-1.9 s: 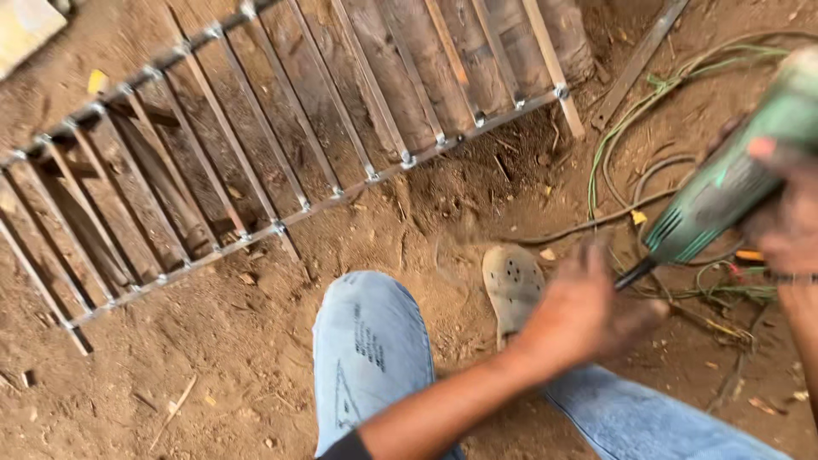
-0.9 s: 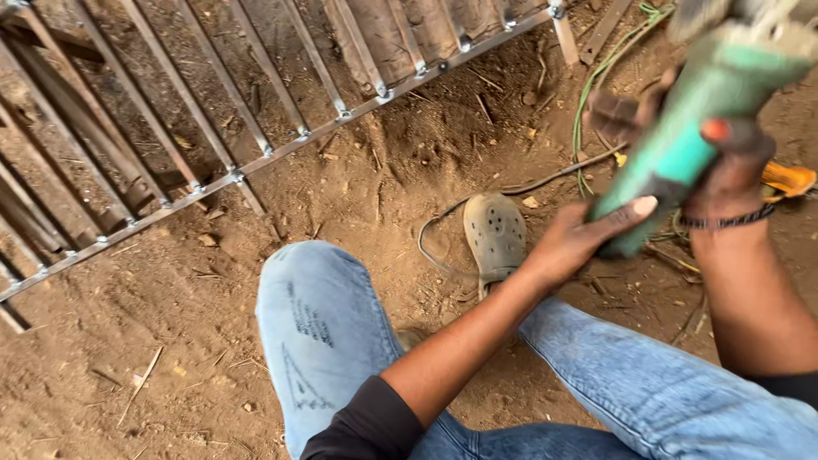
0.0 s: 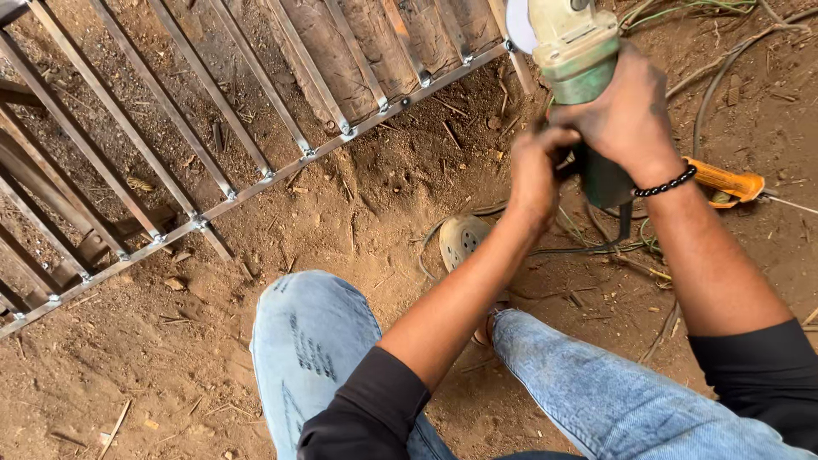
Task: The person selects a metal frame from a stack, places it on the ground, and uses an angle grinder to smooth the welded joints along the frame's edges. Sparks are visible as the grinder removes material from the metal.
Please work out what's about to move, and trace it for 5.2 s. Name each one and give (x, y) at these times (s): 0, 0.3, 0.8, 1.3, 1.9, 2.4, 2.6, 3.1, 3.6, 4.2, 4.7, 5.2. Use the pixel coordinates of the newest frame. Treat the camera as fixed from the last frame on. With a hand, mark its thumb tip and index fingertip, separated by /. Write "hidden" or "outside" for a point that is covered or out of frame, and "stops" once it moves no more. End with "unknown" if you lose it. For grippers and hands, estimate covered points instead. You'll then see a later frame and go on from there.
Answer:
green angle grinder: (584, 87) (582, 82) (585, 82) (585, 79) (579, 84) (589, 74) (588, 77) (581, 75) (587, 74) (580, 78) (585, 93) (560, 82)
left hand: (574, 122)/(569, 106) (607, 76)/(586, 77) (605, 72)/(585, 73) (604, 70)/(585, 71) (598, 72)/(583, 73) (603, 68)/(590, 70) (602, 72)/(585, 73) (601, 67)/(591, 69) (603, 62)/(590, 72) (600, 67)/(589, 70) (595, 83)/(587, 91) (577, 70)/(567, 74)
right hand: (553, 109)/(590, 56) (569, 86)/(592, 49) (584, 75)/(592, 52) (583, 73)/(593, 47) (579, 76)/(591, 51) (594, 71)/(597, 44) (590, 74)/(591, 49) (585, 70)/(595, 41) (593, 68)/(604, 50) (592, 70)/(602, 52) (595, 87)/(605, 81) (570, 82)/(577, 73)

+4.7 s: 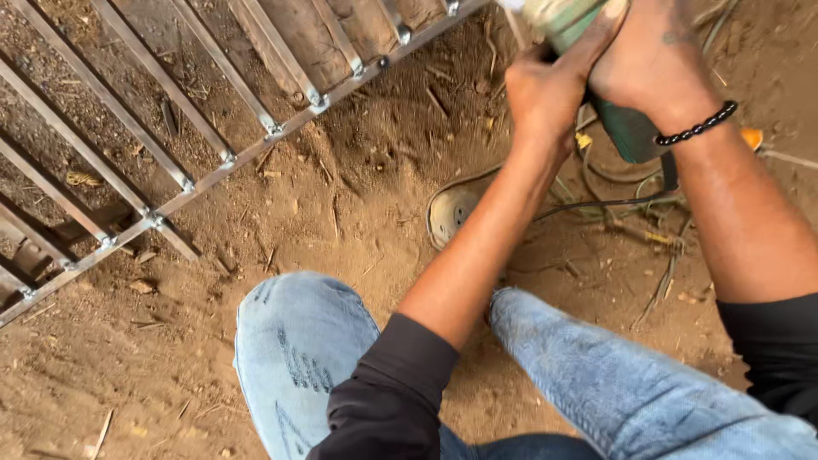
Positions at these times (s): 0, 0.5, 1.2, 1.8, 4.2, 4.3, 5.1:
green angle grinder: (588, 36) (562, 24) (524, 5) (534, 12) (577, 70) (561, 48) (489, 39)
left hand: (602, 22)/(590, 33) (584, 5)/(568, 14) (538, 1)/(531, 4) (547, 3)/(537, 2) (565, 17)/(557, 23) (578, 17)/(568, 26) (514, 29)/(500, 26)
right hand: (601, 27)/(612, 19) (574, 23)/(581, 10) (543, 17)/(552, 0) (539, 14)/outside (567, 62)/(583, 27) (568, 64)/(588, 28) (499, 44)/(498, 9)

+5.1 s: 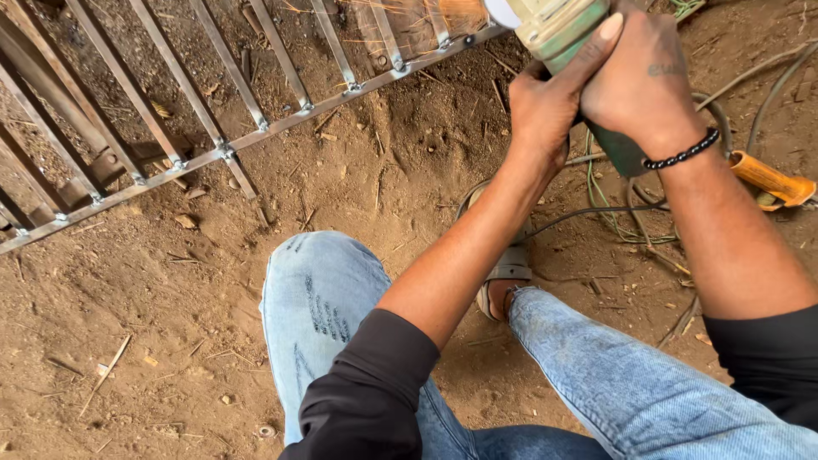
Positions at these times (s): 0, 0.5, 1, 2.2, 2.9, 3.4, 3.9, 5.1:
green angle grinder: (575, 49) (574, 43) (570, 30) (576, 33) (568, 44) (579, 34) (571, 34) (527, 52)
left hand: (604, 41)/(583, 41) (596, 30)/(581, 29) (591, 25)/(577, 28) (594, 25)/(575, 24) (590, 27)/(575, 33) (605, 26)/(587, 27) (595, 29)/(583, 29) (557, 35)/(545, 33)
right hand: (585, 54)/(592, 21) (584, 44)/(594, 4) (582, 32)/outside (584, 34)/outside (585, 40)/(599, 20) (598, 37)/(606, 17) (590, 35)/(601, 14) (545, 47)/(546, 24)

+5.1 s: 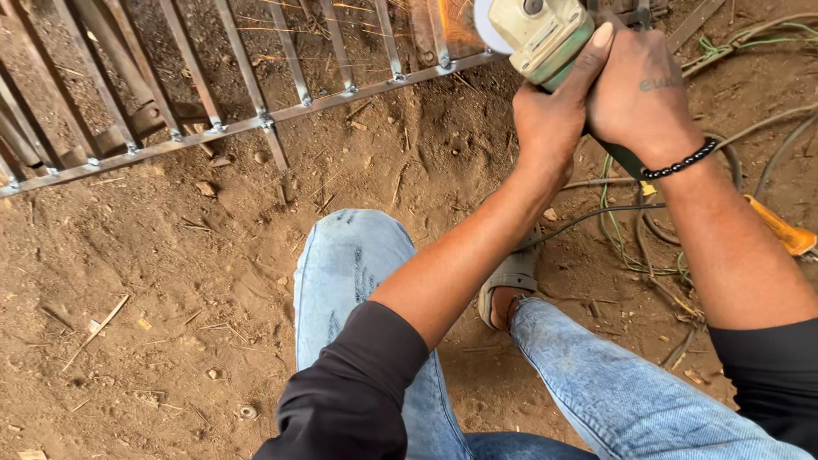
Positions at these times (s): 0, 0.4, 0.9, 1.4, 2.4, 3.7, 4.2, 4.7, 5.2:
green angle grinder: (566, 61) (561, 59) (562, 54) (565, 56) (558, 65) (524, 74) (539, 102) (510, 159) (503, 160)
left hand: (598, 48)/(584, 47) (595, 40)/(578, 44) (594, 39)/(580, 47) (598, 41)/(582, 49) (589, 48)/(580, 58) (552, 55)/(544, 55) (566, 84)/(552, 88) (524, 146)/(523, 149) (522, 142)/(492, 170)
right hand: (584, 59)/(588, 37) (580, 51)/(580, 26) (583, 54)/(582, 18) (586, 55)/(584, 20) (585, 50)/(589, 39) (545, 70)/(553, 63) (552, 94)/(553, 85) (509, 174)/(517, 140) (513, 166)/(520, 148)

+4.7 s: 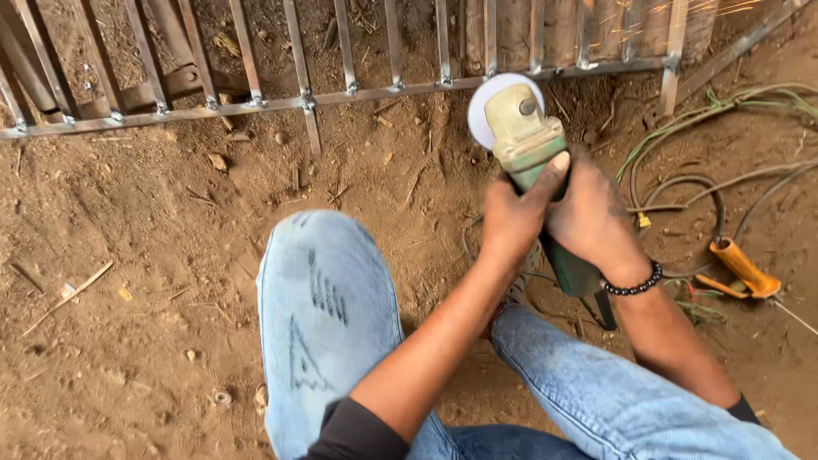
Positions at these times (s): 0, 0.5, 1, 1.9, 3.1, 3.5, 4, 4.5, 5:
green angle grinder: (543, 176) (537, 176) (537, 174) (543, 163) (562, 115) (562, 125) (557, 115) stops
left hand: (562, 165)/(555, 169) (563, 162)/(522, 185) (561, 158)/(524, 183) (568, 153)/(534, 186) (588, 126)/(568, 112) (586, 130)/(565, 118) (581, 123)/(560, 111) (585, 132)/(559, 119) (581, 118)/(564, 110)
right hand: (540, 190)/(552, 159) (545, 183)/(553, 167) (540, 184)/(550, 165) (549, 178)/(553, 159) (559, 114)/(573, 86) (563, 121)/(572, 91) (558, 116)/(573, 86) (561, 122)/(576, 95) (564, 115)/(575, 84)

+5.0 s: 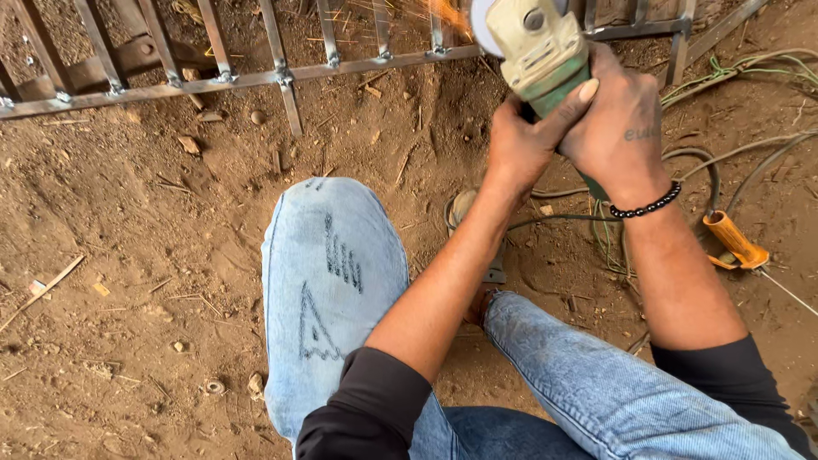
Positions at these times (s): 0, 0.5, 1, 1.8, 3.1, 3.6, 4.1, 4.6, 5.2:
green angle grinder: (559, 89) (516, 83) (518, 79) (507, 85) (514, 88) (513, 84) (513, 87) (513, 83) (542, 81)
left hand: (585, 90)/(564, 81) (549, 74)/(530, 69) (547, 73)/(523, 72) (538, 74)/(518, 65) (543, 83)/(520, 75) (544, 86)/(522, 78) (543, 81)/(514, 73) (543, 79)/(527, 69) (557, 89)/(540, 74)
right hand: (567, 87)/(579, 52) (537, 71)/(539, 51) (530, 69)/(536, 53) (528, 71)/(531, 50) (523, 75)/(527, 49) (523, 78)/(521, 45) (526, 77)/(522, 45) (532, 77)/(535, 47) (551, 73)/(573, 35)

